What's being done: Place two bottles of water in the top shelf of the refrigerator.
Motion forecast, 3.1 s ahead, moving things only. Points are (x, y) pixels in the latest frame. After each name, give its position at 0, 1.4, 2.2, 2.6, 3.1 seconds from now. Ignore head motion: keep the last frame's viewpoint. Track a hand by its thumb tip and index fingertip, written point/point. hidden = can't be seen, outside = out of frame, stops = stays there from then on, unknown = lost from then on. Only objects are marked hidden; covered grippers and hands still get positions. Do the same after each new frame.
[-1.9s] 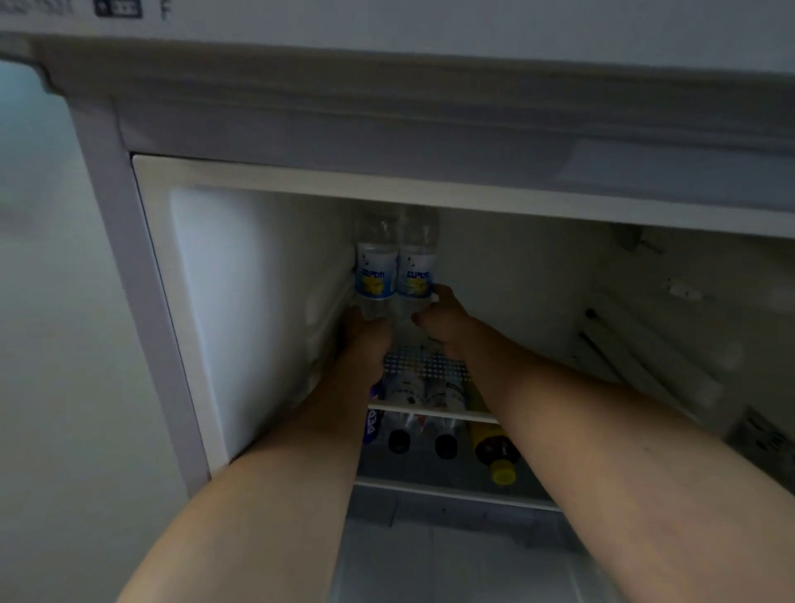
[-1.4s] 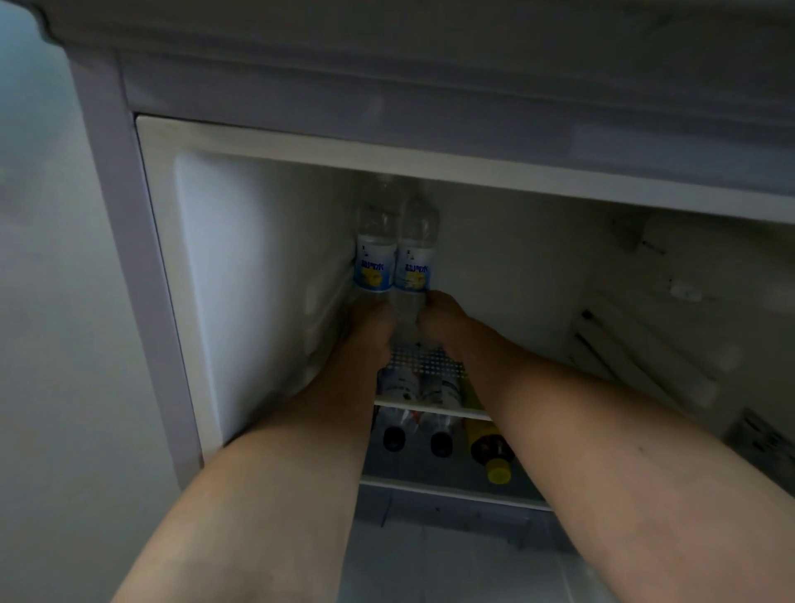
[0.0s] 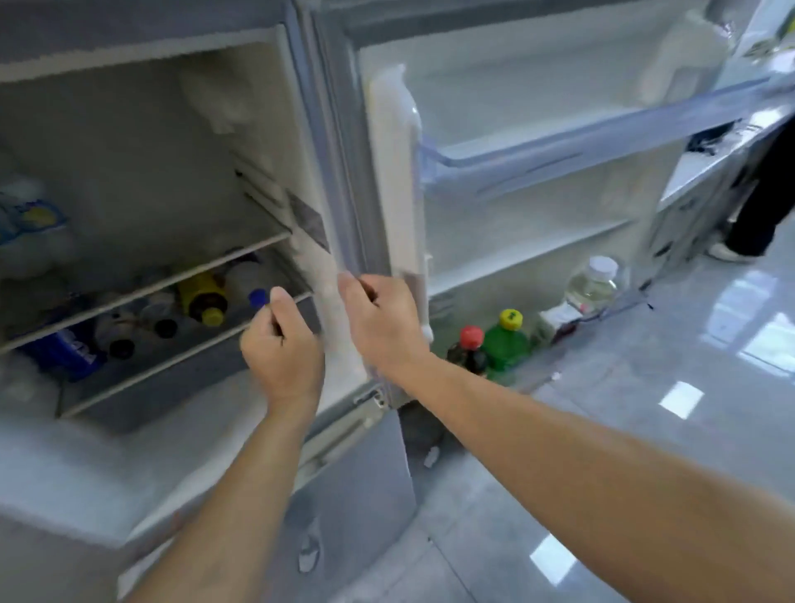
left hand: (276, 290)/(294, 339) (677, 529)/(676, 533) (630, 416)/(634, 422) (645, 334)/(642, 337) (643, 290)/(632, 293)
right hand: (343, 272)/(367, 317) outside outside (766, 341)/(772, 348) (674, 265)/(679, 269)

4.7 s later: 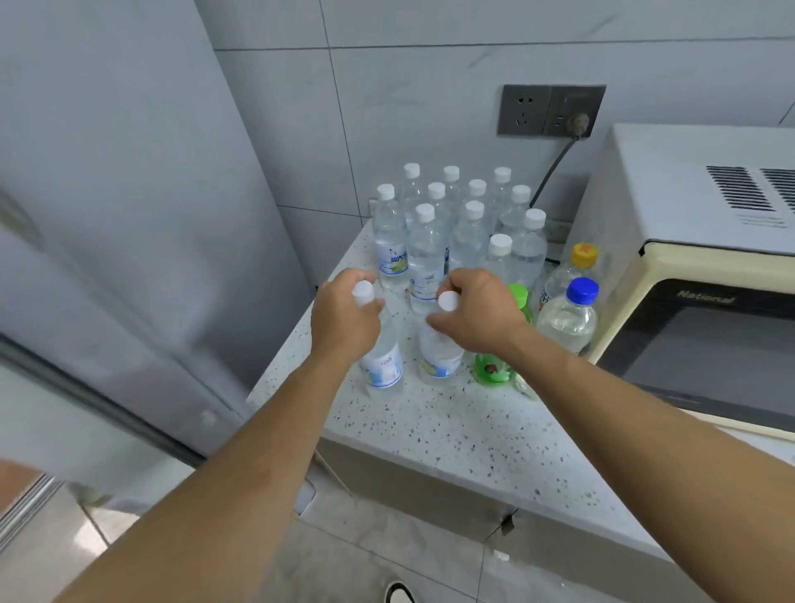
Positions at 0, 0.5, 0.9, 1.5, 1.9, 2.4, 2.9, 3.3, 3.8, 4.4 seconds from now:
clear water bottle with white cap: (379, 349) (374, 351) (365, 384) outside outside outside outside outside outside outside
clear water bottle with lemon label: (441, 346) (442, 346) (444, 371) outside outside outside outside outside outside outside
left hand: (376, 296)/(375, 276) (403, 362)/(368, 327) (397, 403)/(367, 372) outside outside outside outside outside outside outside
right hand: (433, 317)/(445, 304) (418, 366)/(454, 328) (423, 395)/(449, 356) outside/(313, 570) outside outside outside outside outside outside/(2, 108)

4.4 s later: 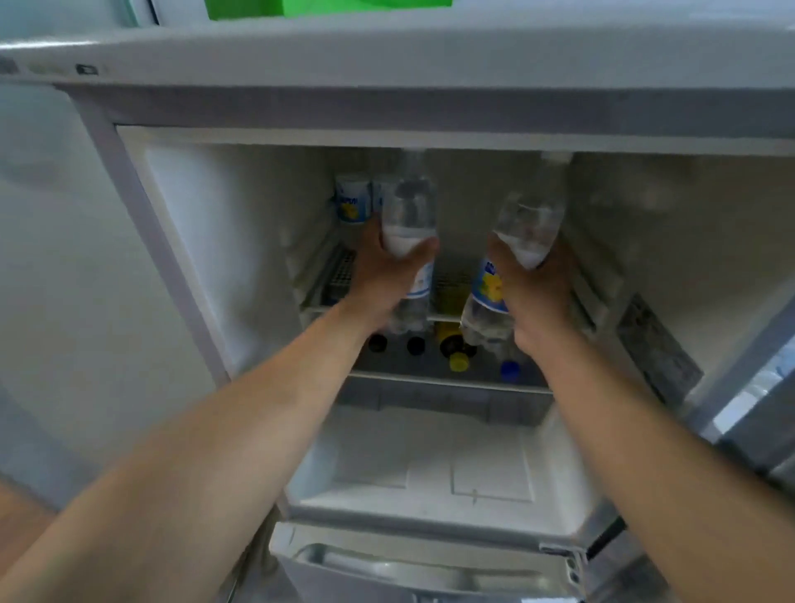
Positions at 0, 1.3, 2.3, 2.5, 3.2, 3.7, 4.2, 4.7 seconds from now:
clear water bottle with white cap: (409, 246) (427, 212) (429, 201) (426, 200) (426, 200) (426, 200) hidden hidden
clear water bottle with lemon label: (514, 255) (468, 215) (467, 203) (463, 203) (463, 203) (463, 203) hidden hidden
left hand: (437, 241)/(410, 221) (441, 238)/(412, 207) (432, 242)/(429, 227) (423, 244)/(418, 226) (380, 342)/(370, 386) (460, 570)/outside outside outside
right hand: (487, 238)/(513, 228) (452, 241)/(483, 231) (447, 240)/(458, 224) (454, 246)/(462, 231) (459, 338)/(469, 386) outside outside unknown

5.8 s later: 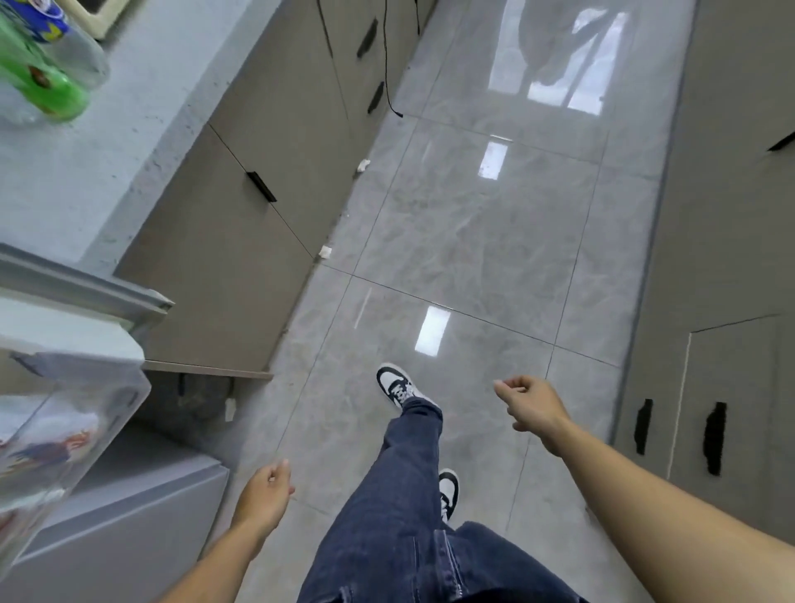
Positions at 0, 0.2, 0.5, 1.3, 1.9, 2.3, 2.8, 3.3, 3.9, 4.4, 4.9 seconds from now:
clear water bottle with pale label: hidden hidden hidden outside outside outside outside outside outside outside (124, 233)
clear water bottle with pale label: hidden hidden hidden outside outside outside outside outside outside outside (51, 56)
left hand: (283, 463)/(283, 469) (282, 411)/(290, 429) (286, 276)/(300, 292) (246, 251)/(267, 259) outside outside outside outside outside outside (66, 150)/(81, 184)
right hand: (495, 384)/(501, 395) (476, 314)/(483, 326) (445, 233)/(452, 242) (289, 132)/(296, 136) outside outside outside outside outside outside (61, 67)/(59, 87)

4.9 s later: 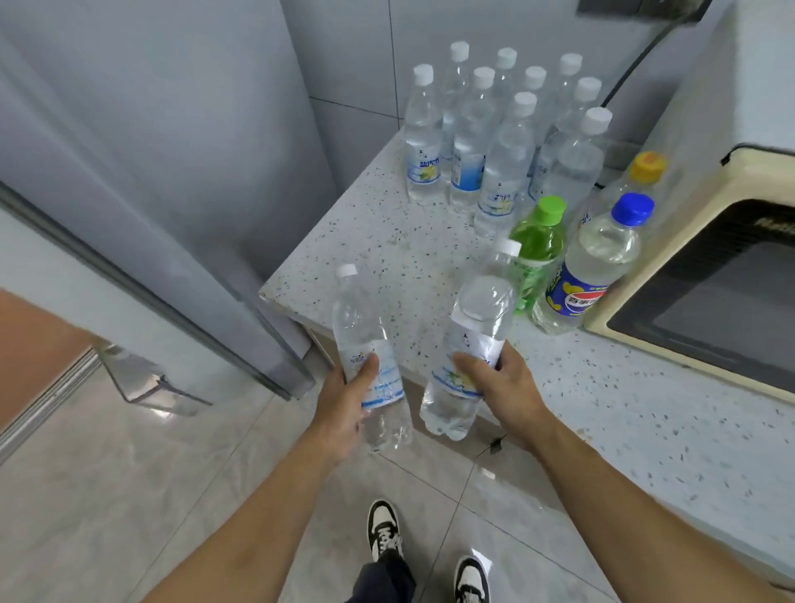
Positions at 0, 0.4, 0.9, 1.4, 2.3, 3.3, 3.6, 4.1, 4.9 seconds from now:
clear water bottle with pale label: (370, 363) (338, 484) outside outside outside outside outside outside outside
clear water bottle with pale label: (472, 344) (435, 446) outside outside outside outside outside outside outside
left hand: (378, 359)/(376, 354) (333, 490)/(358, 484) outside outside outside outside outside outside outside
right hand: (454, 357)/(457, 341) (435, 434)/(408, 454) outside outside outside outside outside outside outside

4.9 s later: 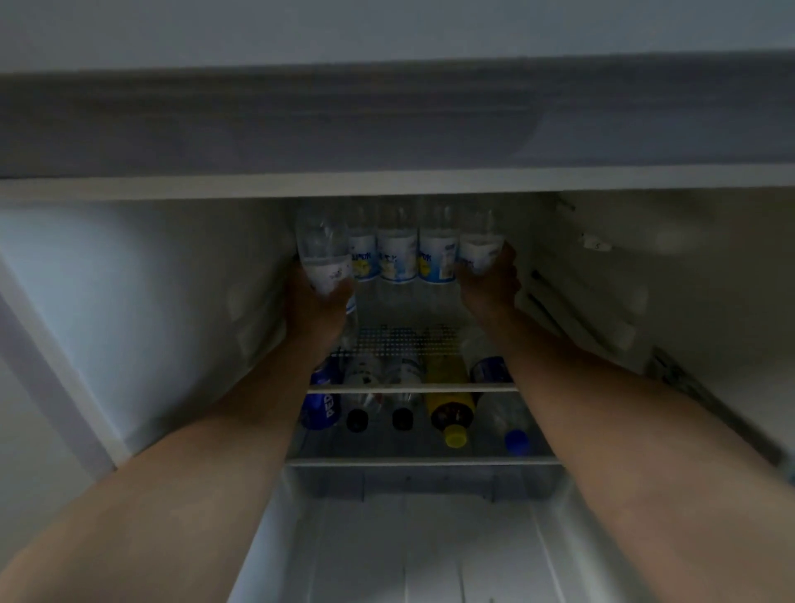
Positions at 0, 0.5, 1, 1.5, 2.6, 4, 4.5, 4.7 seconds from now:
left hand: (353, 280)/(329, 259) (354, 295)/(332, 278) (341, 299)/(291, 265) (358, 310)/(341, 295) (374, 434)/(381, 440) outside outside outside
right hand: (454, 263)/(500, 245) (457, 278)/(496, 258) (456, 294)/(492, 270) (448, 296)/(483, 273) (431, 348)/(448, 380) unknown

